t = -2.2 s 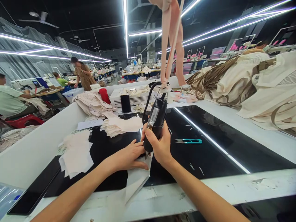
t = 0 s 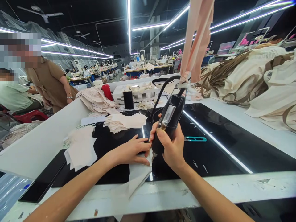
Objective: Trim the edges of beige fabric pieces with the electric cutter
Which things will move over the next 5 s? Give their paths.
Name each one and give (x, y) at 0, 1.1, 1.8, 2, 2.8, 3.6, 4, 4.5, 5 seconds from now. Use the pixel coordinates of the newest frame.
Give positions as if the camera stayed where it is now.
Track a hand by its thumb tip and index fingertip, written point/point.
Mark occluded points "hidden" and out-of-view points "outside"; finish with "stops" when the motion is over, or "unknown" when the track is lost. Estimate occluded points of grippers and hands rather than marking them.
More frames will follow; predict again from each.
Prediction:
black handheld electric cutter: (168, 123) (173, 125) (180, 127) (177, 125) (155, 115) (157, 117) (167, 117) (163, 120) (164, 121)
left hand: (148, 166)/(146, 159) (140, 152)/(147, 150) (138, 154)/(144, 154) (138, 156)/(145, 155) (139, 156)/(145, 156) (138, 156)/(145, 156) (144, 159)/(147, 159) (144, 163)/(148, 164) (143, 163)/(148, 164)
right hand: (155, 127)/(158, 125) (156, 132)/(162, 128) (163, 137)/(168, 125) (163, 133)/(168, 122) (144, 118)/(150, 112) (147, 120)/(152, 113) (154, 121)/(159, 113) (150, 123)/(156, 116) (150, 124)/(156, 117)

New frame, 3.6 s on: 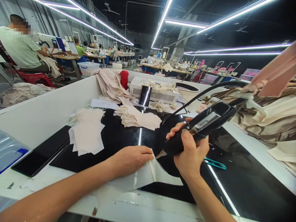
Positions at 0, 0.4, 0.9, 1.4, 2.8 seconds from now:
black handheld electric cutter: (198, 128) (213, 133) (203, 134) (203, 136) (234, 151)
beige fabric piece: (144, 175) (147, 178) (146, 176) (145, 177) (138, 164)
left hand: (147, 158)/(153, 160) (154, 164)/(156, 165) (152, 169)/(155, 171) (151, 169)/(155, 170) (159, 180)/(162, 181)
right hand: (182, 128)/(188, 121) (194, 133)/(201, 125) (189, 134)/(194, 127) (189, 135)/(194, 128) (217, 152)/(221, 140)

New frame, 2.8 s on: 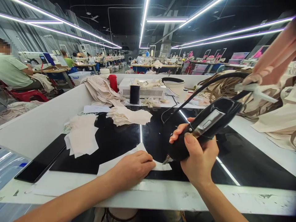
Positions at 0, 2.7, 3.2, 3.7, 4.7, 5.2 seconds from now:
black handheld electric cutter: (204, 129) hidden hidden (192, 100) stops
beige fabric piece: (132, 158) hidden hidden (123, 165) (131, 118) (132, 117)

